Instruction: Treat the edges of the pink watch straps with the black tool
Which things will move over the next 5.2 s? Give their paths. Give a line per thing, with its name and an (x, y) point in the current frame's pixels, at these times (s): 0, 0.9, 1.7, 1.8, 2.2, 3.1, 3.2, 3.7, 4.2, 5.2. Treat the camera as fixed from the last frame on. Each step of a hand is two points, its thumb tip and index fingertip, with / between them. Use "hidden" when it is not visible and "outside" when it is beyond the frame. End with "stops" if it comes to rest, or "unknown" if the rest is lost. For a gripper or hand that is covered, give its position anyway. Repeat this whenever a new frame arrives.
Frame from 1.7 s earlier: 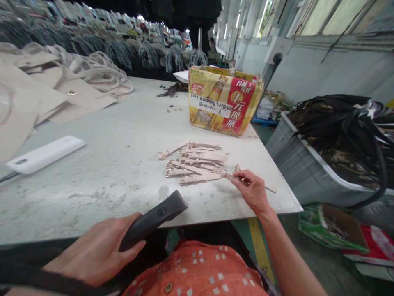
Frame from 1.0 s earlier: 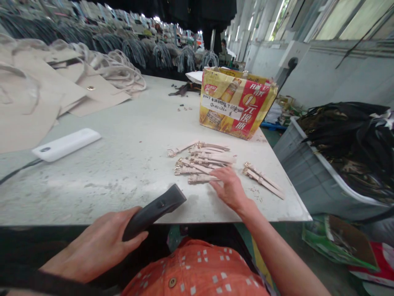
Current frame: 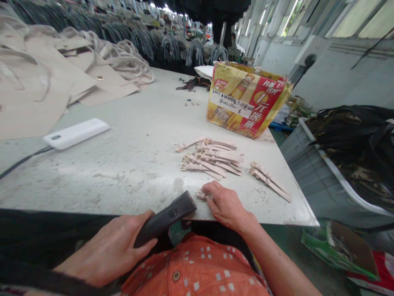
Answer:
black handheld trimmer: (163, 214) (160, 221) (164, 217) (165, 217) (173, 206) stops
pink buckled strap: (206, 197) (198, 188) (200, 200) (201, 199) (205, 199) (205, 202) (205, 201) (207, 198) (208, 199) (210, 199)
right hand: (209, 200)/(199, 197) (196, 192)/(183, 184) (201, 205)/(190, 202) (202, 204)/(192, 198) (201, 203)/(195, 198) (204, 205)/(205, 208) (204, 206)/(206, 208) (201, 195)/(203, 193) (206, 202)/(202, 201) (208, 202)/(205, 200)

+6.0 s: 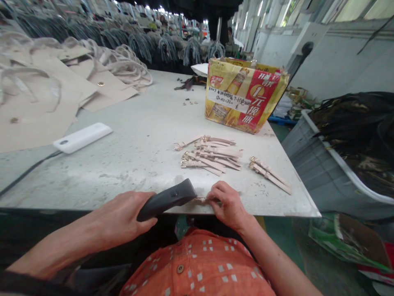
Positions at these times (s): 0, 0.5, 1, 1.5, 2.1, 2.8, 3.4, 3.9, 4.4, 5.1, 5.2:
black handheld trimmer: (167, 199) (171, 212) (171, 215) (192, 208) (194, 204) (194, 204) (175, 202) (177, 207) (175, 201) (171, 199) (171, 199)
pink buckled strap: (207, 200) (209, 208) (211, 206) (221, 202) (222, 201) (221, 201) (209, 200) (208, 197) (212, 196) (208, 192) (208, 191)
left hand: (153, 222)/(153, 219) (155, 234)/(158, 231) (156, 235)/(160, 234) (171, 226)/(173, 226) (174, 223)/(176, 222) (175, 225)/(176, 222) (162, 225)/(162, 221) (161, 227)/(162, 224) (164, 219)/(163, 218) (159, 215)/(158, 217) (158, 215)/(157, 217)
right hand: (209, 200)/(206, 205) (209, 206)/(207, 212) (208, 210)/(204, 208) (214, 208)/(203, 197) (215, 207)/(205, 194) (215, 208)/(209, 202) (208, 200)/(205, 202) (207, 195)/(206, 203) (210, 201)/(205, 195) (205, 197)/(202, 193) (204, 196)/(203, 194)

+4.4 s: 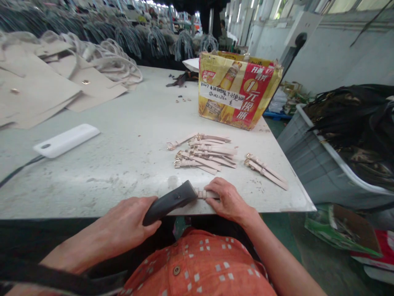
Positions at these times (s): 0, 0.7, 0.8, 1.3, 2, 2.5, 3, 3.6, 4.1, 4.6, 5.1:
black handheld trimmer: (170, 202) (166, 200) (165, 201) (161, 202) (153, 208) (154, 209) (150, 215) (174, 209) (168, 209) (177, 198) (164, 203)
pink buckled strap: (207, 195) (203, 191) (203, 191) (220, 173) (269, 154) stops
pink buckled strap: hidden hidden hidden hidden hidden (201, 157) (202, 200) (205, 197) stops
left hand: (158, 222)/(158, 221) (153, 217)/(153, 220) (152, 217)/(151, 219) (152, 218)/(150, 219) (148, 223)/(146, 219) (153, 223)/(153, 215) (147, 227)/(146, 212) (169, 223)/(163, 215) (163, 220)/(156, 221) (172, 210)/(165, 211) (158, 216)/(148, 217)
right hand: (206, 200)/(201, 195) (201, 196)/(198, 193) (200, 196)/(199, 194) (215, 176)/(215, 172) (203, 165)/(200, 165) (203, 162)/(195, 164) (200, 202)/(196, 196) (200, 200)/(196, 203) (200, 203)/(196, 197) (199, 199)/(198, 196) (202, 196)/(198, 201)

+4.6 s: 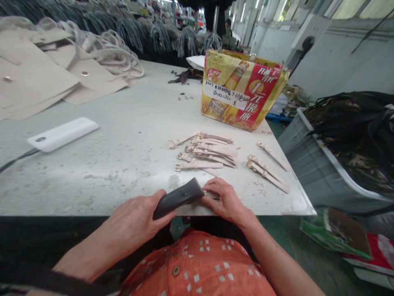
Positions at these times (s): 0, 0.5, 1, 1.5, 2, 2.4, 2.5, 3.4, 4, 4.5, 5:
black handheld trimmer: (179, 198) (164, 202) (169, 203) (168, 203) (171, 201) stops
pink buckled strap: (211, 196) (208, 195) (206, 197) (207, 198) (206, 198) (203, 200) (203, 200) (208, 200) (207, 200) (204, 198) (203, 197)
left hand: (173, 210)/(165, 211) (159, 216)/(148, 216) (164, 215)/(156, 218) (162, 215)/(155, 219) (164, 213)/(158, 216) (164, 212)/(159, 216) (164, 213)/(158, 217) (165, 213)/(159, 215) stops
right hand: (200, 199)/(199, 197) (203, 196)/(199, 202) (202, 199)/(202, 204) (208, 203)/(202, 202) (204, 202)/(201, 202) (201, 205)/(204, 209) (201, 205)/(205, 210) (207, 206)/(202, 200) (204, 202)/(203, 203) (204, 197)/(202, 204) (204, 193)/(202, 199)

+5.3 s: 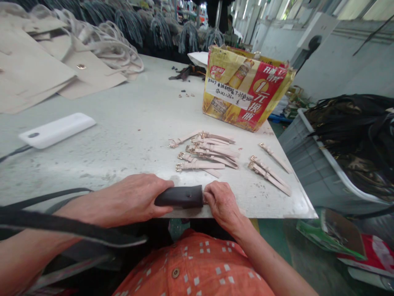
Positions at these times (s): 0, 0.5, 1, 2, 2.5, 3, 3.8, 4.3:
black handheld trimmer: (177, 197) (175, 197) (179, 197) (182, 212) (181, 213) (187, 205) (189, 204) (179, 209)
pink buckled strap: (206, 197) (206, 198) (214, 198) (215, 199) (214, 198) (218, 198) (217, 194) (215, 198)
left hand: (171, 208)/(167, 203) (165, 209)/(162, 206) (171, 209)/(167, 211) (161, 226)/(165, 221) (159, 227)/(166, 221) (169, 218)/(173, 214) (172, 216)/(176, 212) (162, 219)/(161, 224)
right hand: (204, 193)/(203, 200) (205, 192)/(205, 200) (209, 202)/(207, 196) (210, 202)/(202, 189) (209, 201)/(203, 188) (209, 198)/(202, 185) (213, 200)/(203, 185) (212, 200)/(203, 184)

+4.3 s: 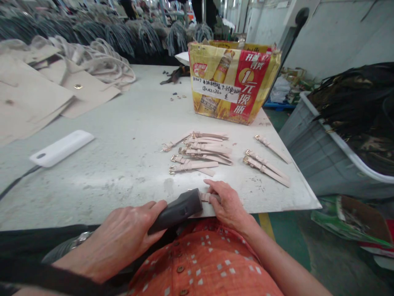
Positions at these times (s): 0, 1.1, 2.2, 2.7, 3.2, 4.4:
black handheld trimmer: (176, 210) (183, 199) hidden hidden (150, 207) (160, 210)
pink buckled strap: (208, 197) (212, 199) (222, 175) (248, 161) (263, 162) (263, 162)
pink buckled strap: (193, 166) (193, 166) (193, 166) (193, 166) hidden (194, 197)
left hand: (159, 222)/(159, 226) (169, 213)/(168, 215) unknown
right hand: (209, 198)/(199, 184) (205, 205)/(197, 191) (222, 180)/(219, 175) (234, 162)/(230, 156) unknown

